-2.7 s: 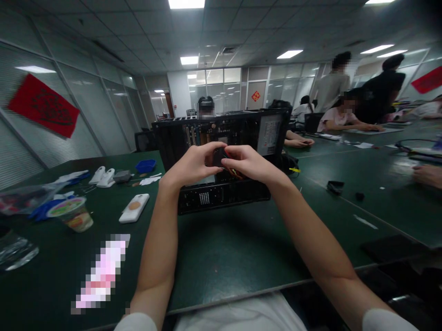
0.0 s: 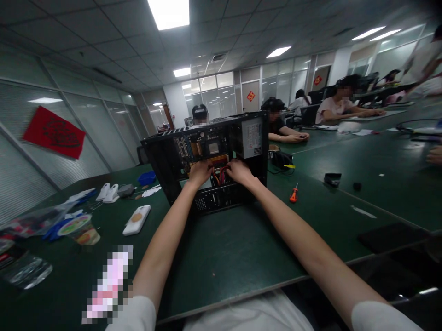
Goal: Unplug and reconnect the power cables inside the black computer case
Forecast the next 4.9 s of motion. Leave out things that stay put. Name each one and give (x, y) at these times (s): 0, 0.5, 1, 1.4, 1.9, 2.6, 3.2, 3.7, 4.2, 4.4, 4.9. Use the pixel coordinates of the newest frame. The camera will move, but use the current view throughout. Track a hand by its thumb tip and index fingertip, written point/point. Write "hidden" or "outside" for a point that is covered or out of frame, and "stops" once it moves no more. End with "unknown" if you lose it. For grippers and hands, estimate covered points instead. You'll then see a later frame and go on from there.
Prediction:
left hand: (213, 169)/(213, 167) (213, 172)/(213, 170) (213, 173)/(213, 171) (213, 173)/(214, 172) (212, 173)/(213, 171) (213, 173)/(213, 172) (213, 172)/(213, 172) (216, 174)/(213, 176) stops

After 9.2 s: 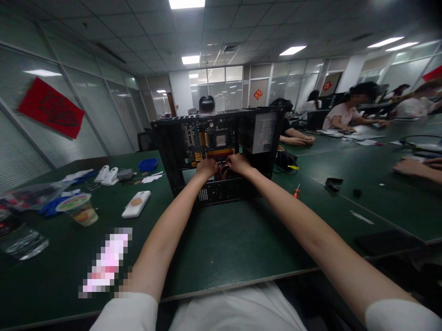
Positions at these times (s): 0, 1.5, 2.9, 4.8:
left hand: (218, 163)/(214, 166) (314, 214)/(300, 210) (295, 200)/(285, 202) (293, 296)/(279, 282)
right hand: (228, 162)/(226, 163) (227, 163)/(228, 163) (228, 160)/(229, 162) (228, 218)/(226, 213)

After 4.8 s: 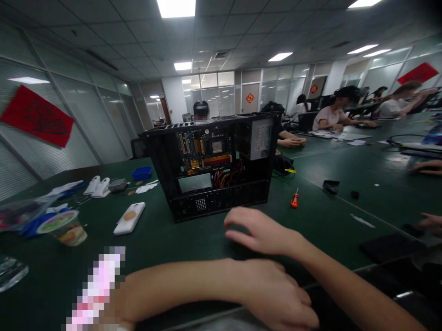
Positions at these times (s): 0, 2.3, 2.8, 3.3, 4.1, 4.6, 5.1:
black computer case: (213, 164) (176, 189) (178, 191) (197, 185) (216, 162) stops
right hand: (230, 234)/(228, 227) (150, 241)/(137, 239) (145, 250)/(127, 235) (164, 243)/(169, 228) (248, 185)/(243, 178) (247, 185)/(249, 183) (250, 189)/(250, 186)

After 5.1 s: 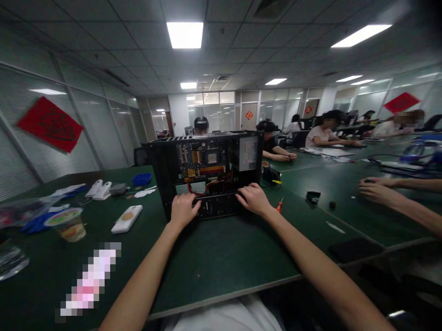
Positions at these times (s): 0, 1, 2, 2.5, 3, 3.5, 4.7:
multicolored power cable bundle with black connector: (213, 184) (212, 184) (207, 180) (208, 168) (208, 169) (207, 172) (213, 183)
left hand: (200, 200)/(197, 200) (199, 201)/(197, 200) (200, 188)/(195, 180) (203, 170)/(198, 160) (202, 172)/(201, 160) (202, 171)/(199, 161) (206, 183)/(208, 182)
right hand: (238, 194)/(239, 192) (199, 190)/(198, 186) (209, 183)/(217, 190) (207, 167)/(208, 171) (205, 164)/(208, 173) (204, 163)/(207, 173) (214, 180)/(208, 180)

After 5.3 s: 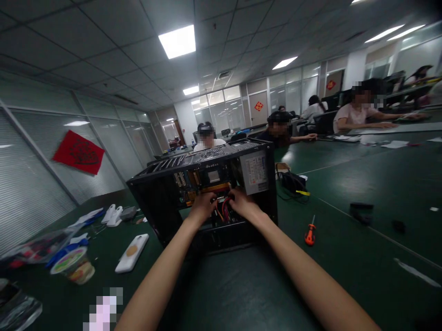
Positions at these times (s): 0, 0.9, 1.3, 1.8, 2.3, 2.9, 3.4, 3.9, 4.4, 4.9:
right hand: (232, 200)/(228, 197) (230, 206)/(229, 203) (229, 210)/(228, 209) (229, 207)/(227, 206) (222, 201)/(220, 201) (221, 201)/(219, 201) (221, 200)/(218, 200) (225, 201)/(224, 201) stops

